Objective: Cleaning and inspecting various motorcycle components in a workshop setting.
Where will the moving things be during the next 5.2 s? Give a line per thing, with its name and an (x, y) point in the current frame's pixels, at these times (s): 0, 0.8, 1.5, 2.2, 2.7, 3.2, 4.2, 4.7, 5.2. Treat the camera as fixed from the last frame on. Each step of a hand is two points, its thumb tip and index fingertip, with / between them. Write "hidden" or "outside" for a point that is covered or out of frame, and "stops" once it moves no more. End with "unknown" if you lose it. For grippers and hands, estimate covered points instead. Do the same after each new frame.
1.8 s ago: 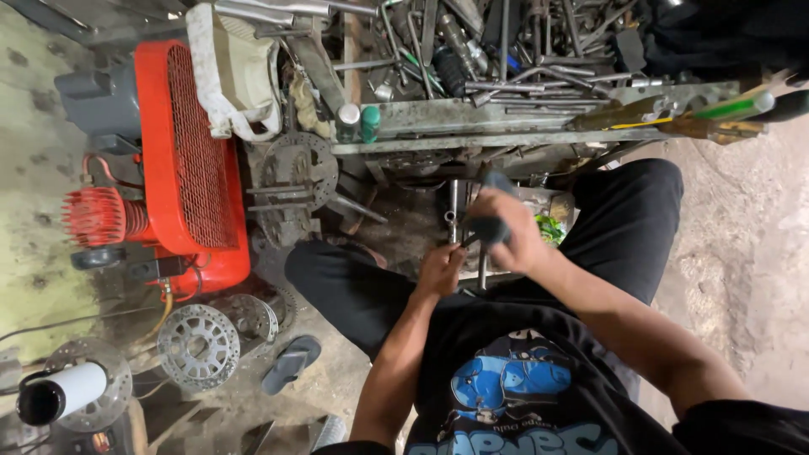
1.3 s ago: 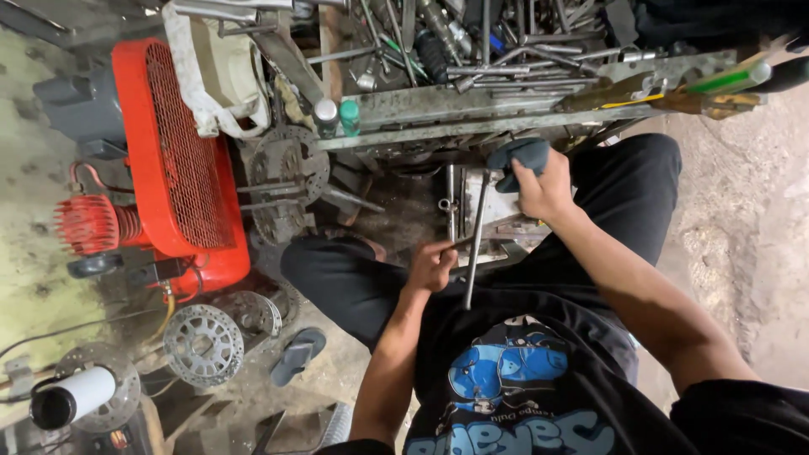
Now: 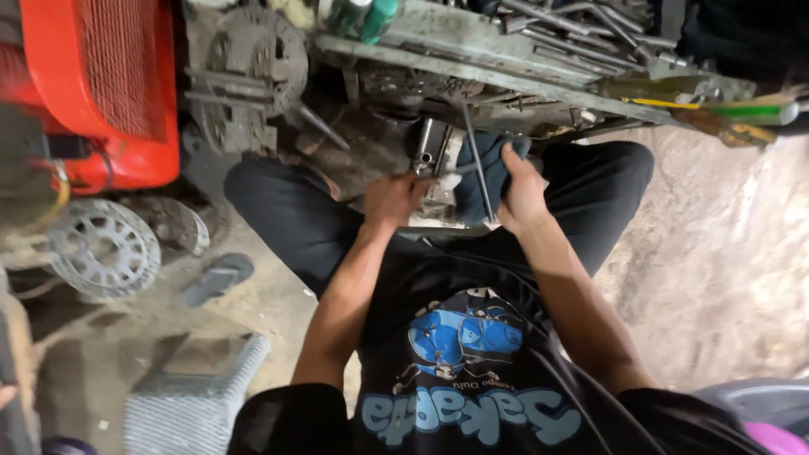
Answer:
metal T-handle socket wrench: (465, 168) (442, 153) (427, 132) (445, 147) (447, 146) (458, 159) (447, 147) (421, 118) (443, 125)
dark blue cloth rag: (487, 174) (484, 233) (498, 193) (493, 193) (491, 200) (487, 188) (459, 221) (497, 200) (476, 192)
left hand: (436, 184)/(423, 187) (427, 165)/(408, 178) (404, 155)/(398, 170) (419, 166)/(414, 186) (422, 166)/(415, 190) (432, 174)/(433, 180) (419, 165)/(417, 165) (396, 149)/(398, 162) (414, 155)/(411, 170)
right hand: (509, 144)/(477, 149) (494, 165)/(482, 193) (495, 190)/(494, 176) (484, 193)/(480, 176) (480, 198)/(474, 178) (497, 150)/(486, 152) (478, 152)/(458, 175) (506, 166)/(490, 176) (463, 190)/(459, 173)

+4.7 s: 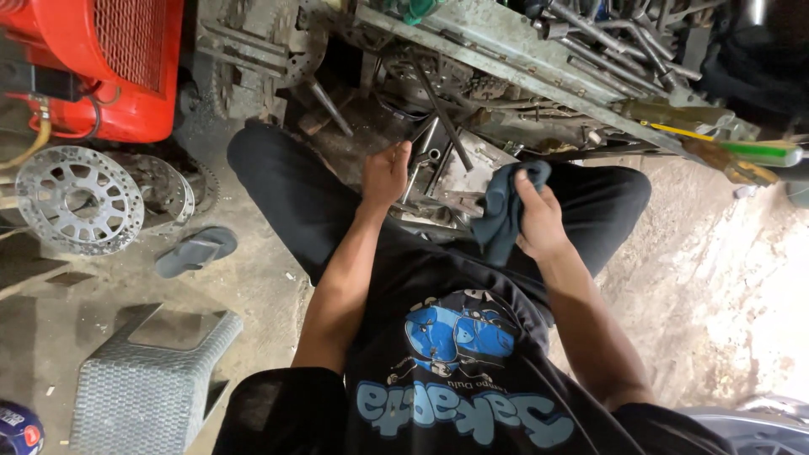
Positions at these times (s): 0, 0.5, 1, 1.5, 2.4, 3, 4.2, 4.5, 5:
metal T-handle socket wrench: (436, 116) (455, 126) (453, 128) (470, 164) (472, 169) (467, 185) (468, 180) (475, 188) (461, 178)
dark blue cloth rag: (504, 207) (490, 196) (506, 182) (471, 171) (487, 164) (503, 148) (494, 183) (516, 165) (497, 173)
left hand: (408, 143)/(407, 158) (424, 153)/(418, 167) (423, 156)/(425, 166) (438, 174)/(424, 194) (438, 179)/(430, 189) (443, 187)/(442, 188) (445, 190)/(427, 199) (450, 197)/(430, 206) (440, 186)/(428, 197)
right hand: (517, 174)/(500, 182) (477, 192)/(476, 175) (490, 177)/(492, 168) (505, 130)/(470, 135) (523, 131)/(493, 124) (546, 123)/(508, 110) (526, 146)/(499, 143) (544, 133)/(515, 127) (504, 149)/(494, 153)

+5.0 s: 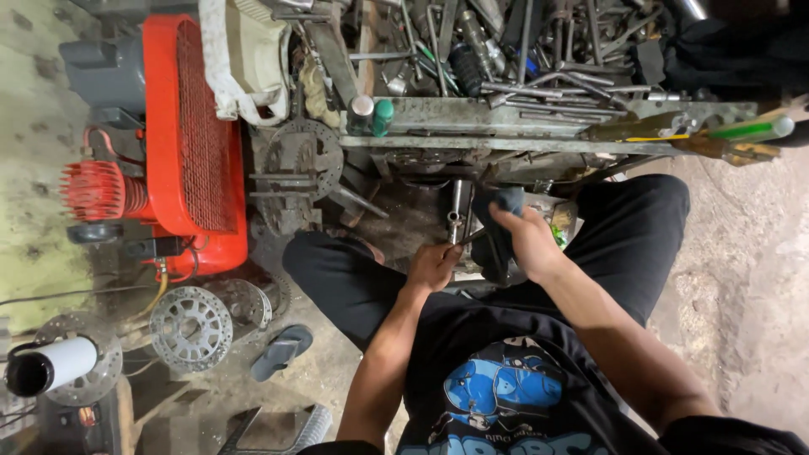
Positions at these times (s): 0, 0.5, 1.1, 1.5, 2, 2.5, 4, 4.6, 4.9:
metal T-handle socket wrench: (478, 235) (479, 243) (478, 253) (478, 254) (443, 230) (447, 236) (461, 240) (457, 252) (449, 256)
dark blue cloth rag: (497, 227) (492, 225) (515, 195) (510, 206) (507, 218) (518, 187) (514, 203) (481, 215) (485, 208)
left hand: (460, 248)/(454, 259) (456, 247)/(448, 265) (458, 257)/(447, 271) (457, 260)/(452, 275) (439, 247)/(429, 265) (440, 251)/(435, 268) (445, 258)/(442, 267) (446, 258)/(441, 272) (452, 261)/(448, 266)
right hand: (496, 206)/(489, 211) (512, 192)/(484, 193) (532, 179)/(516, 170) (518, 193)/(508, 187) (521, 198)/(510, 194) (534, 179)/(520, 170) (523, 210)/(532, 184) (477, 212)/(467, 197) (477, 220)/(466, 217)

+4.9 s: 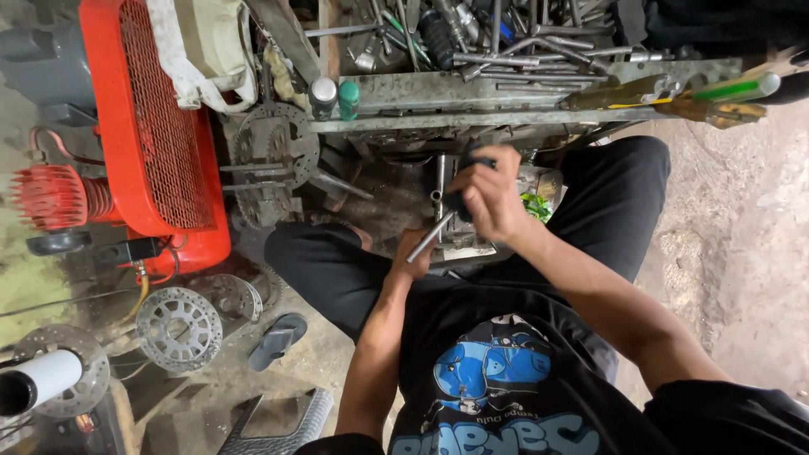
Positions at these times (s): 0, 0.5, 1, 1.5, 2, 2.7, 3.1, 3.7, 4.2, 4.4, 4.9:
metal T-handle socket wrench: (437, 229) (440, 224) (441, 227) (439, 216) (441, 211) (439, 226) (442, 206) (457, 192) (429, 193) (441, 228) (408, 228)
dark blue cloth rag: (469, 177) (459, 193) (433, 208) (428, 256) (442, 251) (442, 203) (475, 192) (511, 204) (491, 236) (491, 256) (470, 243)
left hand: (441, 233)/(437, 238) (438, 239)/(435, 244) (438, 233)/(437, 234) (446, 226)/(446, 211) (443, 230)/(445, 223) (440, 227)/(434, 240) (439, 231)/(427, 245) (420, 213)/(403, 206) (408, 217)/(414, 205) (394, 202)/(411, 188) (391, 224)/(423, 213)
right hand: (460, 191)/(450, 188) (459, 192)/(454, 184) (439, 215)/(434, 204) (426, 234)/(426, 232) (426, 254)/(420, 241) (445, 200)/(443, 196) (460, 165)/(472, 170) (520, 152)/(513, 176) (478, 187)/(471, 195) (470, 213)/(472, 235) (459, 189)/(454, 217)

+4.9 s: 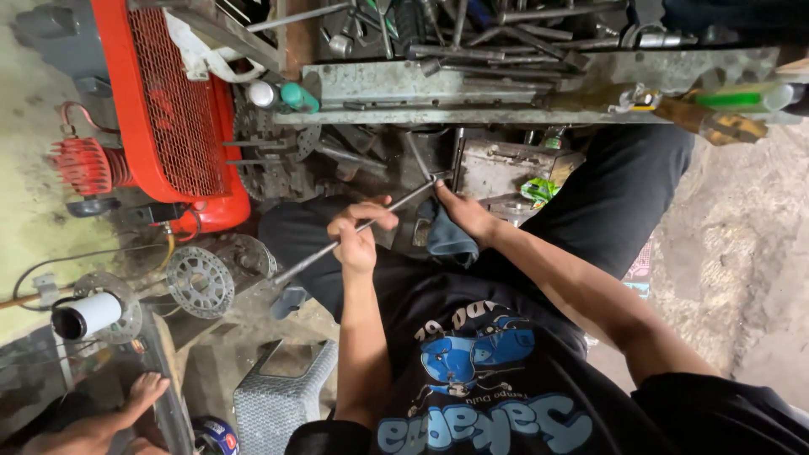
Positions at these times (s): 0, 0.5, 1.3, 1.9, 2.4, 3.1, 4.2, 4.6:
metal T-handle socket wrench: (375, 221) (338, 201) (332, 189) (358, 174) (378, 168) (321, 193) (359, 204) (363, 206)
dark blue cloth rag: (449, 236) (436, 249) (420, 253) (424, 246) (426, 231) (451, 199) (435, 227) (438, 223)
left hand: (341, 224)/(380, 212) (309, 211)/(339, 193) (311, 197)/(344, 184) (345, 189)/(370, 180) (372, 172)/(391, 164) (279, 175)/(301, 175) (336, 197)/(349, 197) (336, 200)/(351, 194)
right hand: (439, 181)/(438, 208) (428, 237)/(425, 213) (422, 264)/(410, 253) (427, 256)/(413, 244) (426, 240)/(414, 223) (444, 193)/(438, 173) (423, 218)/(423, 200) (427, 214)/(428, 193)

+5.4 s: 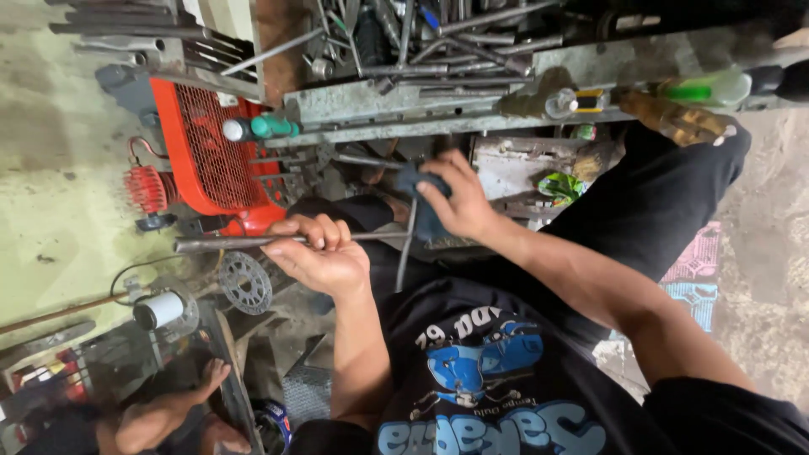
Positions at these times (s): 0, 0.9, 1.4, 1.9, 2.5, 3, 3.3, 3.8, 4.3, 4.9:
metal T-handle socket wrench: (316, 238) (366, 244) (331, 246) (329, 249) (317, 231) (348, 236) (345, 237) (318, 233) (309, 236) (337, 233)
dark blue cloth rag: (425, 202) (422, 187) (452, 230) (438, 233) (427, 224) (427, 186) (429, 202) (447, 195) (446, 166) (417, 204)
left hand: (269, 248)/(293, 225) (399, 229)/(390, 220) (361, 264)/(366, 244) (358, 294)/(377, 258) (278, 247)/(314, 222) (322, 247)/(359, 231) (320, 250)/(356, 231) (292, 249)/(336, 228) (280, 251)/(321, 227) (336, 246)/(367, 227)
right hand: (421, 188)/(424, 169) (413, 194)/(416, 178) (421, 221)/(416, 209) (412, 218)/(409, 215) (411, 202)/(417, 190) (413, 173)/(422, 160) (415, 190)/(424, 175) (447, 152)/(430, 156) (447, 149)/(453, 144) (411, 212)/(408, 196)

